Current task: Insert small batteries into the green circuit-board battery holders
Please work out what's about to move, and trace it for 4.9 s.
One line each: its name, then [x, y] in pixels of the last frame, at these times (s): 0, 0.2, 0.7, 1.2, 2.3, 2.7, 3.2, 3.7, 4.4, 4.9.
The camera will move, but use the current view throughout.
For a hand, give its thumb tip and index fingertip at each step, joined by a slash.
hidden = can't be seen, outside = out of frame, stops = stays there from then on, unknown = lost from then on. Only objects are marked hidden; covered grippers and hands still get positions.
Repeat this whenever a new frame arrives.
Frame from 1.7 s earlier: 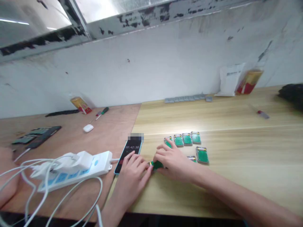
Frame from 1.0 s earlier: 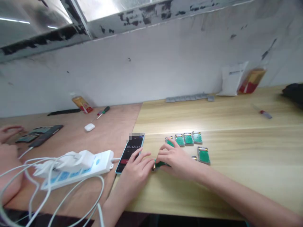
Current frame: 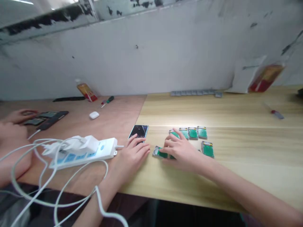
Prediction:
green circuit-board battery holder: [160, 153] [161, 151] [161, 149] [163, 148] [165, 146] stops
green circuit-board battery holder: [172, 156] [172, 156] [172, 152] [179, 150] [178, 157] [176, 153] [176, 152] [178, 150] [182, 147] [182, 147]
small yellow and silver battery: hidden hidden hidden [172, 147] [172, 157] [160, 152] [148, 148] [148, 148] [148, 148] hidden
small yellow and silver battery: hidden hidden hidden hidden hidden hidden [192, 150] [189, 158] hidden hidden
left hand: [148, 153]/[152, 150] [144, 152]/[148, 150] [162, 157]/[167, 152] [158, 157]/[168, 153] [169, 156]/[173, 155] [144, 154]/[149, 152] [172, 164]/[177, 152] [178, 165]/[180, 151] [192, 167]/[193, 164] [153, 149]/[156, 147]
right hand: [162, 160]/[161, 155] [162, 159]/[161, 152] [169, 156]/[171, 152] [180, 154]/[177, 150] [178, 161]/[175, 158] [175, 160]/[177, 156] [194, 154]/[191, 153] [196, 164]/[189, 162] [200, 164]/[191, 166] [194, 165]/[190, 159]

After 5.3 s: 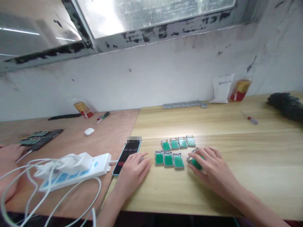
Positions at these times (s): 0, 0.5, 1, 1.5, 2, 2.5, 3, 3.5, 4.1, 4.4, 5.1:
green circuit-board battery holder: [195, 163] [199, 167] [199, 169] [199, 169] [199, 168] [199, 168] [200, 167] [199, 168] [192, 161] stops
left hand: [148, 164]/[151, 162] [195, 171]/[194, 171] [194, 171]/[192, 173] [195, 172]/[192, 174] [194, 171]/[194, 169] [194, 175]/[194, 170] [197, 176]/[197, 168] [193, 172]/[193, 171] [150, 163]/[154, 160] [146, 163]/[151, 161] [155, 150]/[159, 158]
right hand: [190, 164]/[187, 158] [207, 173]/[195, 171] [204, 174]/[195, 173] [204, 174]/[195, 174] [204, 172]/[197, 173] [204, 173]/[195, 173] [204, 172]/[195, 173] [204, 175]/[195, 173] [198, 171]/[192, 162] [201, 163]/[197, 153] [201, 157]/[202, 152]

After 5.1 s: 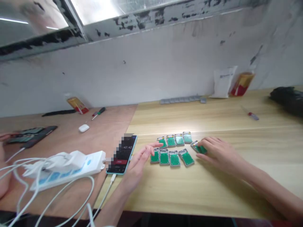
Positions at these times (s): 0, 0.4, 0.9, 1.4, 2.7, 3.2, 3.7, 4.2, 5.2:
green circuit-board battery holder: [155, 156] [155, 156] [155, 156] [155, 156] [155, 156] [155, 156] [155, 156] [156, 155] [162, 160]
green circuit-board battery holder: [174, 159] [174, 159] [174, 159] [174, 159] [174, 159] [174, 159] [174, 159] [178, 161] [181, 159]
green circuit-board battery holder: [199, 148] [200, 150] [202, 150] [202, 151] [201, 150] [201, 150] [197, 153] [201, 155] [203, 155]
small yellow and silver battery: [194, 145] [196, 148] hidden hidden hidden hidden hidden [147, 156] [147, 156]
left hand: [149, 149]/[153, 158] [164, 147]/[165, 155] [196, 151]/[197, 150] [197, 152]/[195, 152] [196, 152]/[195, 152] [151, 151]/[156, 150] [152, 168]/[156, 161] [183, 184]/[182, 163] [162, 179]/[166, 166]
right hand: [199, 154]/[199, 150] [205, 154]/[202, 154] [203, 155]/[201, 154] [203, 154]/[199, 153] [203, 154]/[198, 153] [203, 155]/[199, 150] [201, 161]/[197, 152] [196, 182]/[189, 159] [193, 138]/[190, 134]

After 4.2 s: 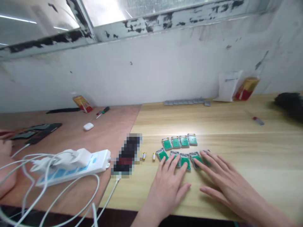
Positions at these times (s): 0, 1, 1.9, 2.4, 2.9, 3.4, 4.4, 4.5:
green circuit-board battery holder: [162, 156] [167, 161] stops
green circuit-board battery holder: [192, 139] [198, 138] hidden hidden [199, 138] [202, 138] [199, 139] [198, 139]
small yellow and silver battery: [191, 135] [195, 136] hidden hidden [196, 136] [199, 136] hidden hidden
left hand: [190, 185]/[189, 164] [168, 180]/[172, 167] [165, 153]/[168, 148] [182, 146]/[184, 145] [185, 146]/[187, 144] [198, 138]/[198, 139] [179, 135]/[179, 135] [160, 135]/[161, 136]
right hand: [202, 185]/[195, 161] [199, 140]/[195, 136] [186, 143]/[182, 139] [184, 144]/[182, 141] [204, 139]/[201, 135] [202, 140]/[199, 138] stops

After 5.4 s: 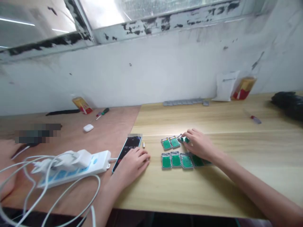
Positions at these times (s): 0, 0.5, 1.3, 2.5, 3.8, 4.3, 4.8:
small yellow and silver battery: [180, 137] [180, 140] [184, 142] hidden [144, 145] [144, 145] hidden
left hand: [148, 161]/[150, 161] [179, 149]/[180, 148] [182, 145]/[182, 144] [147, 147]/[147, 149] [174, 145]/[176, 145] [174, 144]/[175, 144] [153, 143]/[156, 143]
right hand: [184, 141]/[183, 140] [188, 143]/[185, 142] [189, 145]/[187, 145] [187, 146]/[187, 144] [180, 147]/[177, 144] [182, 145]/[177, 144] [180, 149]/[178, 146]

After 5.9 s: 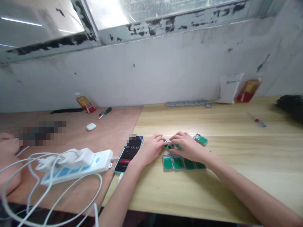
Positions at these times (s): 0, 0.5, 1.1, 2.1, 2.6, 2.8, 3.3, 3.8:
green circuit-board battery holder: [179, 147] [179, 147] [179, 147] [179, 147] [179, 147] [178, 142] [175, 141] [175, 141]
green circuit-board battery holder: hidden hidden hidden [190, 144] [190, 143] [186, 144] stops
green circuit-board battery holder: [201, 139] [201, 139] [201, 139] [199, 138] [199, 141] [195, 143] [192, 143] [192, 143]
left hand: [163, 145]/[169, 145] [164, 148]/[165, 148] [164, 149]/[166, 150] [173, 147]/[173, 145] [176, 148]/[177, 145] [176, 147]/[176, 144] [149, 159]/[150, 152] [151, 157]/[153, 156]
right hand: [170, 150]/[168, 147] [169, 150]/[168, 148] [169, 149]/[168, 147] [203, 141]/[198, 135] [201, 142]/[195, 135] [200, 143]/[194, 135] [218, 161]/[207, 140] [213, 170]/[203, 153]

